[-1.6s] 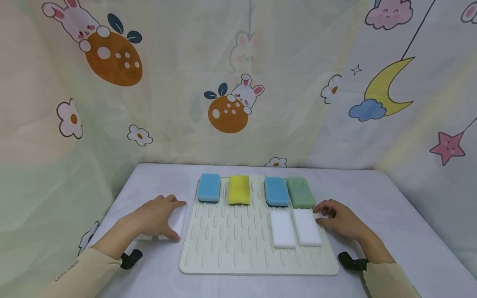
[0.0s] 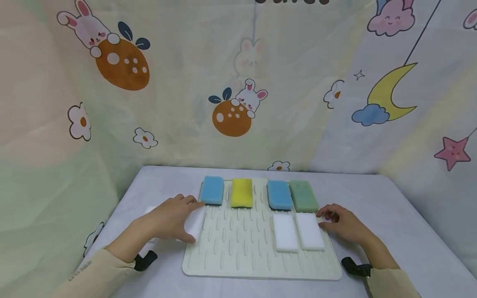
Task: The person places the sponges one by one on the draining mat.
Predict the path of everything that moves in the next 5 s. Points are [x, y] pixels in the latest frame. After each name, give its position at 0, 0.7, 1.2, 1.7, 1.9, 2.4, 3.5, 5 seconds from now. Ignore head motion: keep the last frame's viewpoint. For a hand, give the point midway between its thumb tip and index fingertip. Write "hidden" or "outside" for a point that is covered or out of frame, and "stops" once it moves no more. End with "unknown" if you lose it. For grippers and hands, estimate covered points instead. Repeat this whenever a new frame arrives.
white rectangular sponge: [192, 223] [202, 225] [206, 228] stops
left hand: [201, 224] [212, 227] [216, 230] [217, 231] [217, 232] [217, 232] [217, 231] [167, 226]

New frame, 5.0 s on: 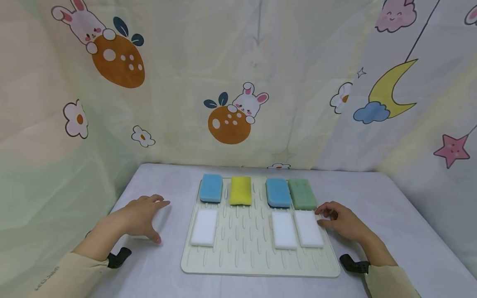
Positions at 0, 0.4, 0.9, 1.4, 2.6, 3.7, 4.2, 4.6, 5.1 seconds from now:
white rectangular sponge: hidden hidden hidden hidden [154, 222] [181, 215] [188, 215] [195, 214] [204, 216]
left hand: [165, 224] [162, 225] [161, 225] [161, 226] [166, 225] [192, 218] [199, 218] [207, 216] [215, 217]

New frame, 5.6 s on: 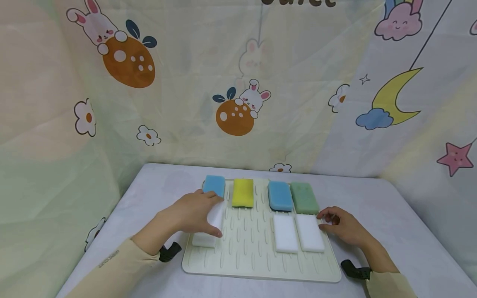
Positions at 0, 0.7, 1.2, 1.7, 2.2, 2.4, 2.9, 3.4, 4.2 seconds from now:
white rectangular sponge: [212, 219] [223, 221] [231, 224] [236, 225] [239, 226] [239, 226] [242, 228] [244, 229] hidden
left hand: [224, 219] [234, 222] [243, 226] [248, 227] [251, 228] [252, 229] [255, 231] [255, 233] unknown

